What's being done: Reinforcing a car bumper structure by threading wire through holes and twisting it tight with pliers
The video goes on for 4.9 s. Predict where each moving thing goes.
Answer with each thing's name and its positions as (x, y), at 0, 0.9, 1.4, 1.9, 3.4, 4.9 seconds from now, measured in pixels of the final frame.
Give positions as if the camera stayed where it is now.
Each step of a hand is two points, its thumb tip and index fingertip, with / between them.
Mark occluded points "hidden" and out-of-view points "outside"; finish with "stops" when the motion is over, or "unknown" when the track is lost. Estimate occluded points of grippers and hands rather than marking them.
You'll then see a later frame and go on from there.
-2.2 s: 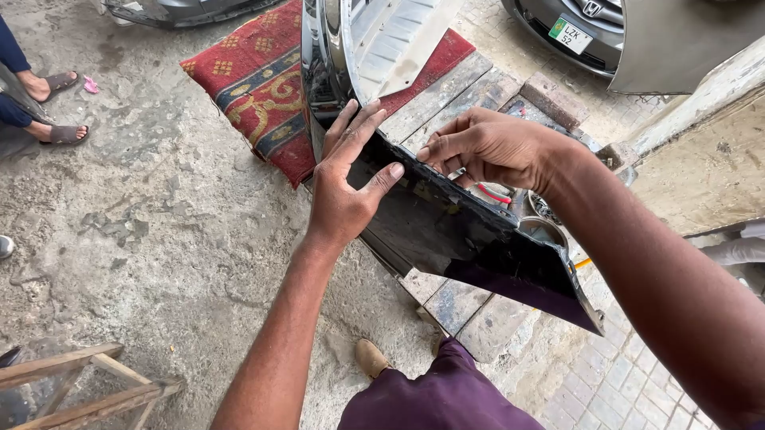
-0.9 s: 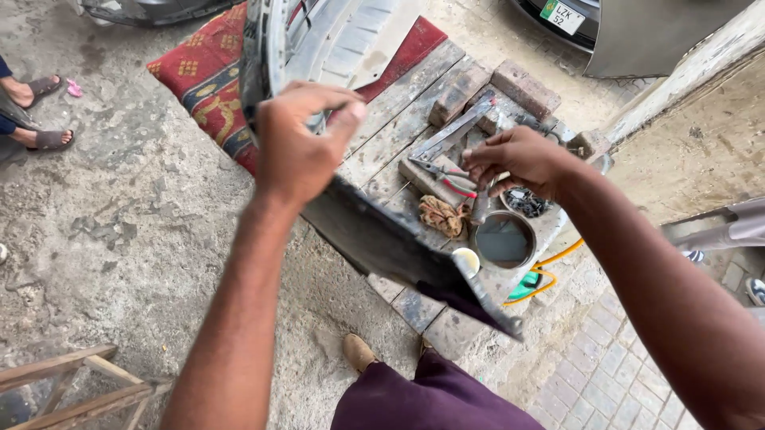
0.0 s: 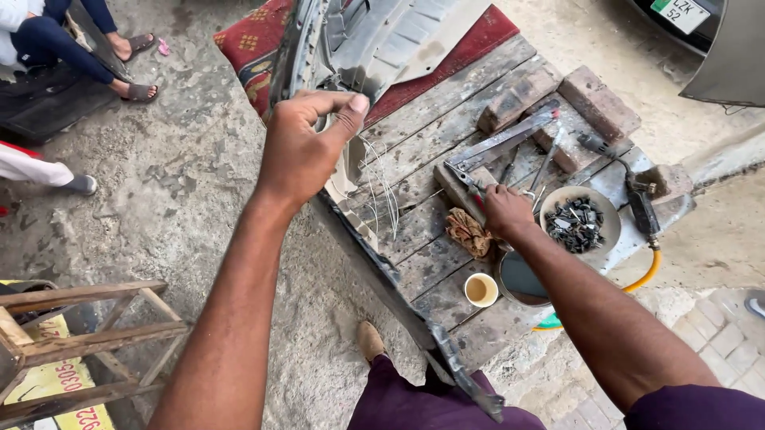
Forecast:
black car bumper: (313, 143) (278, 119) (273, 125) (274, 117) (313, 111) (329, 126)
red-handled long-nose pliers: (470, 185) (470, 185) hidden hidden hidden (465, 164)
left hand: (357, 104)/(367, 110) (280, 148)/(290, 115) (282, 154)/(286, 112) (284, 154)/(280, 87) (288, 101)/(282, 72) (332, 91)/(325, 54)
right hand: (487, 216)/(492, 200) (391, 151)/(396, 160) (297, 135)/(301, 136) (295, 137)/(303, 133) (316, 97)/(310, 105) (473, 192)/(475, 190)

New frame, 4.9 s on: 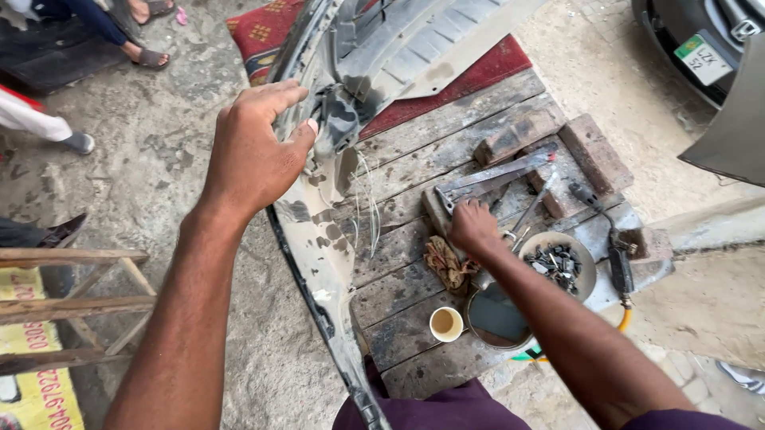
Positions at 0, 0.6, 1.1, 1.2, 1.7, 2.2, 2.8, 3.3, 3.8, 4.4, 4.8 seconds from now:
black car bumper: (305, 155) (313, 136) (288, 127) (284, 127) (273, 102) (286, 107) stops
red-handled long-nose pliers: (447, 203) (419, 198) (360, 215) (364, 211) (438, 194) (441, 194) (442, 191) (468, 162) (466, 158) (466, 148) (469, 149)
looped length of white wire: (366, 205) (366, 205) (366, 205) (366, 205) (376, 184) (386, 163) (404, 173) (430, 111) (412, 139) (383, 186) (380, 173)
left hand: (307, 127)/(307, 88) (312, 130)/(320, 108) (314, 132)/(319, 112) (316, 132)/(321, 113) (349, 122)/(351, 105) (424, 119)/(426, 114) (427, 114)/(426, 122) (430, 113)/(438, 108) (441, 110)/(436, 120) (436, 101)/(441, 104) (436, 104)/(430, 115)
right hand: (455, 228)/(456, 227) (420, 227)/(431, 211) (377, 221)/(379, 220) (378, 220)/(380, 219) (441, 218)/(452, 210) (443, 217)/(453, 206) (448, 212)/(445, 199) (457, 180)/(449, 175) (450, 169)/(456, 192) (443, 160)/(451, 174) (449, 163)/(455, 183)

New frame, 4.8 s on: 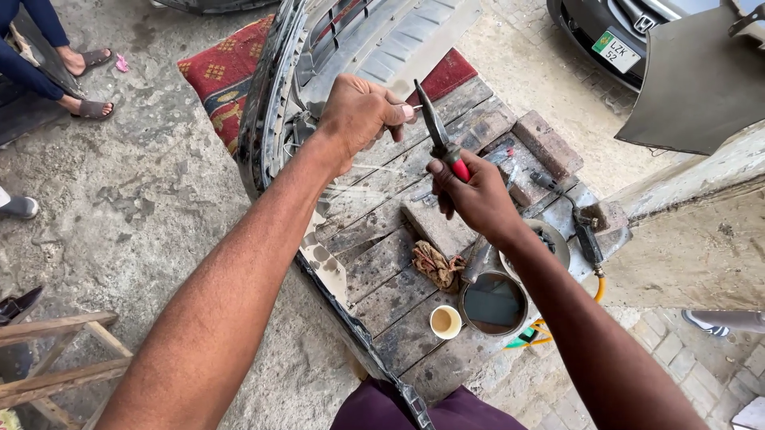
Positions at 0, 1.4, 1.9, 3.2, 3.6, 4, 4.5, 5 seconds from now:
red-handled long-nose pliers: (446, 150) (454, 153) (453, 164) (448, 149) (458, 147) (462, 147) (445, 130) (447, 135)
looped length of white wire: (365, 185) (388, 144) (396, 154) (380, 149) (302, 149) (347, 77) (390, 56) (408, 71)
left hand: (412, 115)/(409, 125) (416, 99)/(415, 105) (429, 100)/(426, 104) (417, 103)/(413, 119) (421, 104)/(422, 116) (426, 113)/(426, 125) (434, 112)/(431, 121) (437, 113)/(429, 124)
right hand: (430, 165)/(438, 183) (438, 165)/(446, 187) (478, 159)/(446, 198) (426, 161)/(447, 185) (443, 155)/(434, 176) (444, 158)/(459, 178) (425, 150)/(428, 147) (423, 150)/(444, 166)

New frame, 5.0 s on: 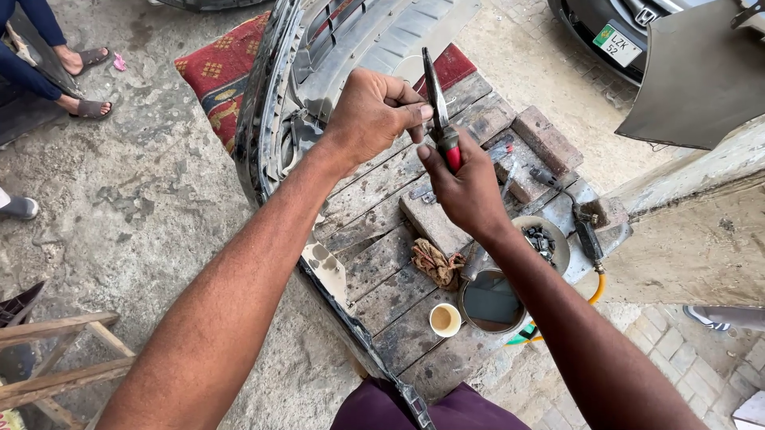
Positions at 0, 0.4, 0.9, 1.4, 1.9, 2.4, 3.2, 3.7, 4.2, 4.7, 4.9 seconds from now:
red-handled long-nose pliers: (445, 134) (445, 137) (449, 159) (457, 159) (454, 162) (463, 154) (471, 170) (477, 151) (464, 159) (472, 159) (471, 160)
looped length of white wire: (404, 69) (317, 122) (311, 117) (371, 173) (369, 180) (374, 189) (354, 239) stops
short piece of wire: hidden hidden hidden hidden hidden hidden (450, 121) (433, 107) (430, 98) (437, 96) (437, 98)
left hand: (434, 112)/(426, 123) (433, 121)/(429, 127) (428, 118)/(420, 130) (428, 128)/(428, 133) (425, 130)/(425, 138) (424, 130)/(422, 136) (451, 130)/(450, 115) (438, 108)/(430, 111) (419, 100)/(412, 109) (432, 108)/(426, 86) (435, 111)/(425, 95)
right hand: (420, 150)/(442, 165) (426, 150)/(432, 168) (429, 166)/(438, 195) (436, 168)/(450, 194) (435, 169)/(434, 188) (444, 162)/(449, 187) (488, 166)/(446, 180) (458, 166)/(442, 158) (457, 181)/(467, 141) (458, 174)/(472, 142) (456, 178)/(474, 143)

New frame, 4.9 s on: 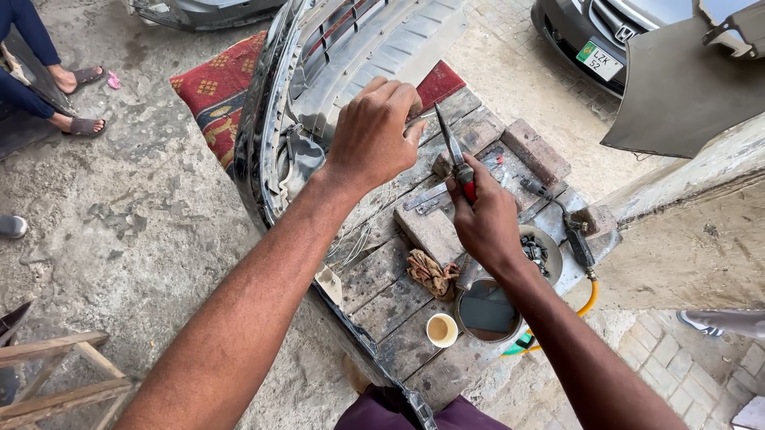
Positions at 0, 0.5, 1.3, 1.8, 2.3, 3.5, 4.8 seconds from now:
red-handled long-nose pliers: (461, 171) (459, 176) (460, 181) (458, 179) (446, 188) (460, 169) (458, 170)
left hand: (426, 125)/(416, 110) (411, 122)/(408, 123) (422, 127)/(414, 132) (419, 121)/(416, 125) (403, 119)/(410, 127) (426, 113)/(419, 124) (432, 127)/(431, 128)
right hand: (448, 189)/(464, 154) (447, 192)/(461, 158) (451, 194)/(459, 166) (445, 193)/(451, 170) (436, 188)/(433, 220) (433, 184)/(461, 153) (443, 184)/(451, 156)

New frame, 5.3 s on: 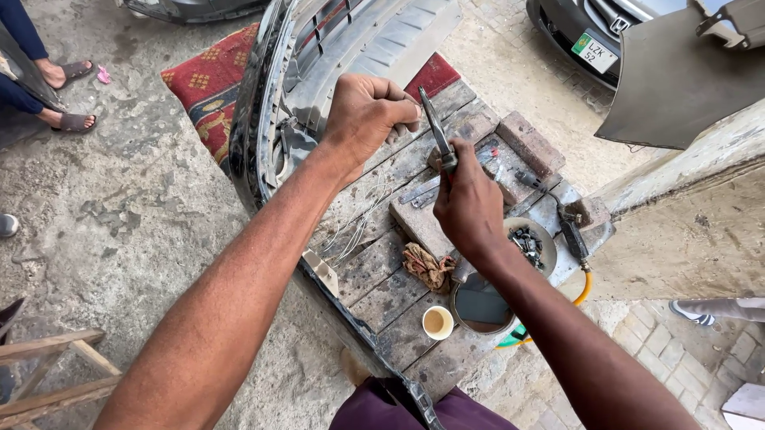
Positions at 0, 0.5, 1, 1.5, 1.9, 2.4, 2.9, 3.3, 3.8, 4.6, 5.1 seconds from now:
black car bumper: (265, 141) (265, 141) (265, 141) (265, 141) (265, 141) (265, 141) (261, 161) (250, 180) (245, 173) stops
red-handled long-nose pliers: (447, 158) (442, 148) (444, 146) (429, 160) (432, 157) (421, 164) (355, 173) (301, 162) stops
short piece of wire: (421, 105) (419, 104) (405, 99) (405, 91) (412, 89) (372, 65) (242, 128) (248, 155) (247, 160) (246, 170) (261, 185)
left hand: (416, 117)/(417, 121) (413, 116)/(419, 112) (391, 106)/(408, 111) (396, 91)/(394, 100) (398, 90)/(397, 100) (363, 59)/(368, 49) (237, 135)/(241, 119) (241, 161)/(236, 134) (245, 167)/(241, 133) (239, 175)/(240, 135) (274, 186)/(238, 136)
right hand: (446, 177)/(449, 147) (456, 180)/(454, 144) (437, 170)/(452, 133) (416, 175)/(426, 142) (417, 170)/(432, 142) (408, 174)/(416, 190) (328, 188)/(333, 182) (266, 187)/(280, 172) (261, 188)/(278, 169) (258, 192)/(281, 169) (255, 180)/(279, 167)

